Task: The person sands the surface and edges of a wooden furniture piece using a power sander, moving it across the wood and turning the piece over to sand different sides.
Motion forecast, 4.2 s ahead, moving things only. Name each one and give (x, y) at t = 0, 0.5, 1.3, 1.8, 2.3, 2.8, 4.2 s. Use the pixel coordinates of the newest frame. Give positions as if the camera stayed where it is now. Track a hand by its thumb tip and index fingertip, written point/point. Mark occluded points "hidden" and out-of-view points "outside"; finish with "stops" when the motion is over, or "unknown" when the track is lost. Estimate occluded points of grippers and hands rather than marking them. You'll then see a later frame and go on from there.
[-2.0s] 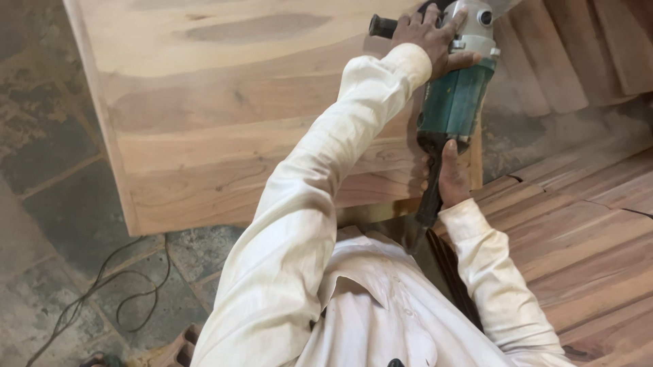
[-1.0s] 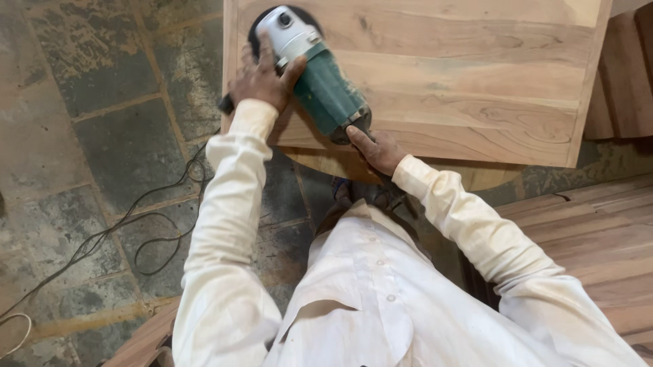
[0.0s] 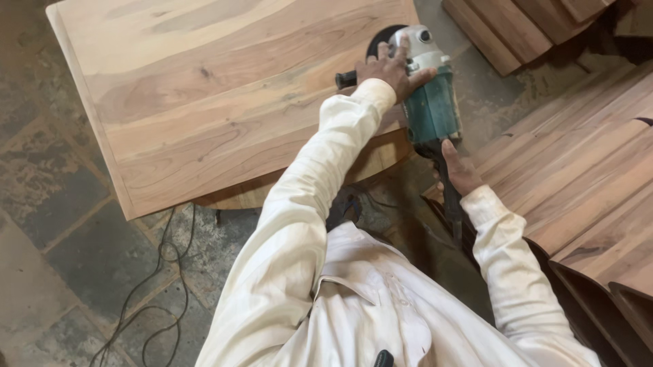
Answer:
green and silver power sander: (430, 102) (357, 142) (146, 105) (280, 40) (361, 78) (241, 123) (169, 327)
hollow wooden furniture piece: (250, 87) (250, 87) (250, 87) (250, 87) (250, 87) (250, 87) (213, 120)
left hand: (432, 73)/(403, 33) (354, 121)/(324, 80) (111, 93)/(88, 95) (252, 10)/(231, 25) (366, 37)/(344, 8) (234, 88)/(210, 62) (183, 348)/(174, 342)
right hand: (445, 144)/(433, 170) (380, 183)/(376, 204) (177, 112)/(214, 132) (309, 58)/(327, 90) (360, 115)/(353, 144) (248, 169)/(256, 189) (252, 172)/(231, 159)

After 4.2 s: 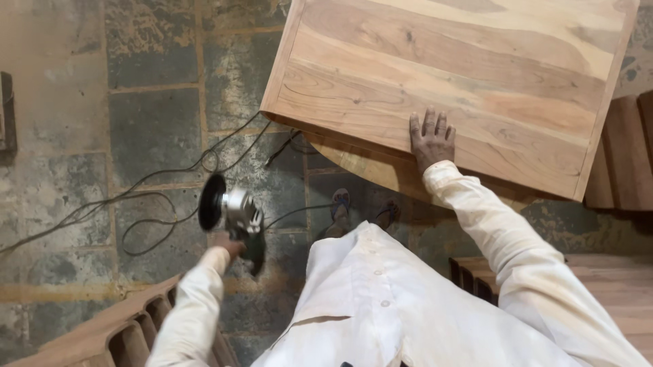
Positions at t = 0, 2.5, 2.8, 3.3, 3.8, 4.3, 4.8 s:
green and silver power sander: (243, 219) (303, 228) (290, 223) (273, 172) (399, 146) (452, 160) (476, 153)
hollow wooden furniture piece: (449, 71) hidden (440, 77) (453, 36) (455, 59) stops
left hand: (247, 245)/(237, 234) (318, 241)/(314, 246) (306, 235)/(300, 236) (286, 213)/(276, 207) (360, 210)/(351, 204) (397, 182)/(393, 181) (415, 156)/(413, 153)

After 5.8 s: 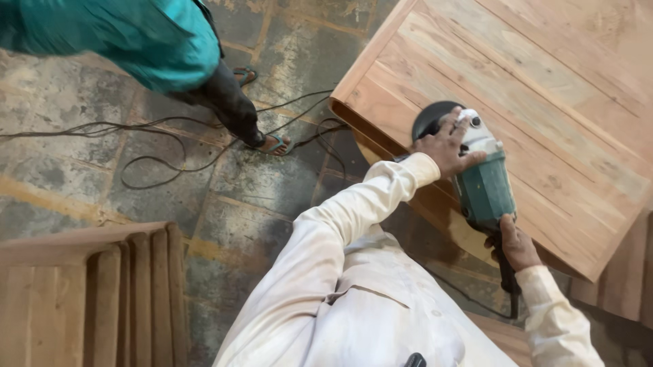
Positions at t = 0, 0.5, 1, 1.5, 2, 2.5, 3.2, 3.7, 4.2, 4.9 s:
green and silver power sander: (482, 178) (431, 124) (446, 127) (506, 182) (555, 233) (536, 246) (437, 144) (442, 112) (502, 154) (544, 204)
left hand: (480, 156)/(466, 118) (422, 98)/(397, 66) (440, 97)/(412, 68) (503, 150)/(482, 115) (577, 200)/(565, 166) (567, 218)/(564, 183) (432, 110)/(416, 82) (435, 75)/(419, 46) (507, 112)/(492, 79) (563, 167)/(552, 132)
right hand: (506, 214)/(490, 232) (462, 155)/(461, 181) (474, 157)/(472, 184) (529, 216)/(512, 241) (569, 275)/(533, 289) (549, 289)/(512, 295) (459, 180)/(451, 206) (464, 146)/(454, 180) (520, 191)/(501, 219) (556, 246)/(523, 264)

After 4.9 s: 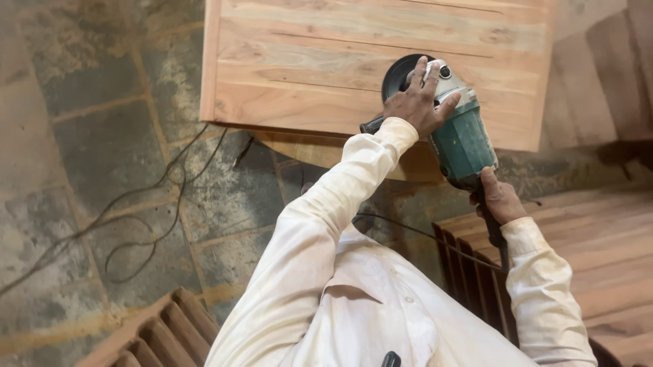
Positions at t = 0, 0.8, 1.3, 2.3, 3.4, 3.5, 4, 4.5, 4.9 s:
green and silver power sander: (459, 136) (375, 122) (505, 108) (403, 137) (371, 70) (397, 75) (509, 97) (551, 123) (474, 100)
left hand: (454, 96)/(432, 63) (358, 84)/(337, 56) (511, 60)/(511, 42) (404, 88)/(390, 65) (349, 11)/(334, 1) (380, 12)/(364, 1) (523, 38)/(509, 20) (579, 69)/(580, 55) (491, 37)/(490, 21)
right hand: (487, 170)/(472, 196) (406, 157)/(406, 177) (518, 153)/(492, 178) (417, 184)/(409, 213) (394, 109)/(393, 137) (418, 114)/(412, 141) (523, 139)/(497, 163) (551, 165)/(512, 181) (480, 143)/(453, 162)

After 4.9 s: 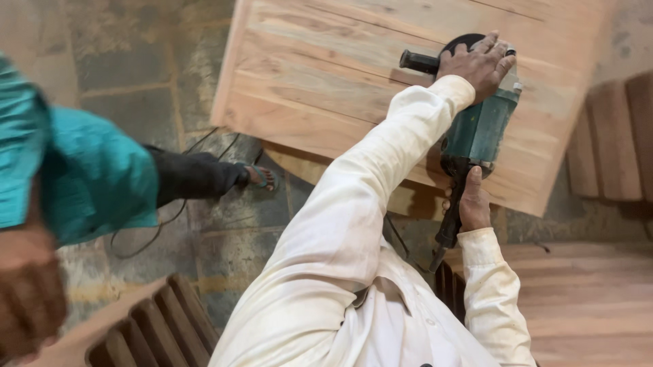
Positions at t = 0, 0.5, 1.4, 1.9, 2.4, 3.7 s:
green and silver power sander: (480, 124) (317, 59) (403, 76) (509, 113) (498, 139) (382, 57)
left hand: (505, 65)/(507, 48) (297, 3)/outside (402, 6)/outside (536, 52)/(530, 31) (530, 86)/(527, 65) outside
right hand: (479, 168)/(452, 183) (339, 105)/(340, 132) (417, 119)/(405, 144) (509, 163)/(479, 176) (492, 190)/(461, 199) (400, 106)/(391, 134)

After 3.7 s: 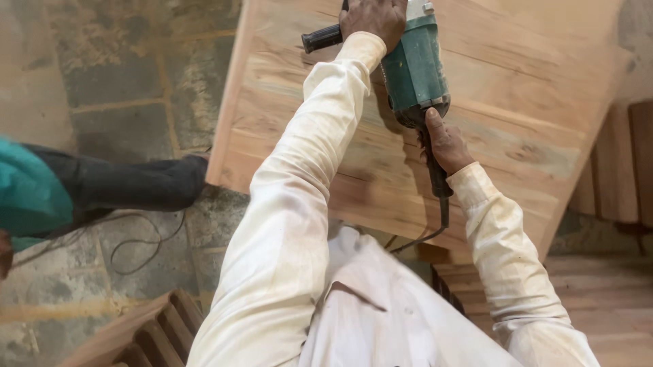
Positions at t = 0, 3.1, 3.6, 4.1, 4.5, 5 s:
green and silver power sander: (413, 61) (565, 84) (589, 132) (547, 213) (499, 239) (388, 140)
right hand: (433, 109)/(420, 136) (540, 130)/(505, 146) (547, 164)/(516, 172) (506, 228)/(475, 223) (441, 237)/(420, 228) (338, 176)/(322, 182)

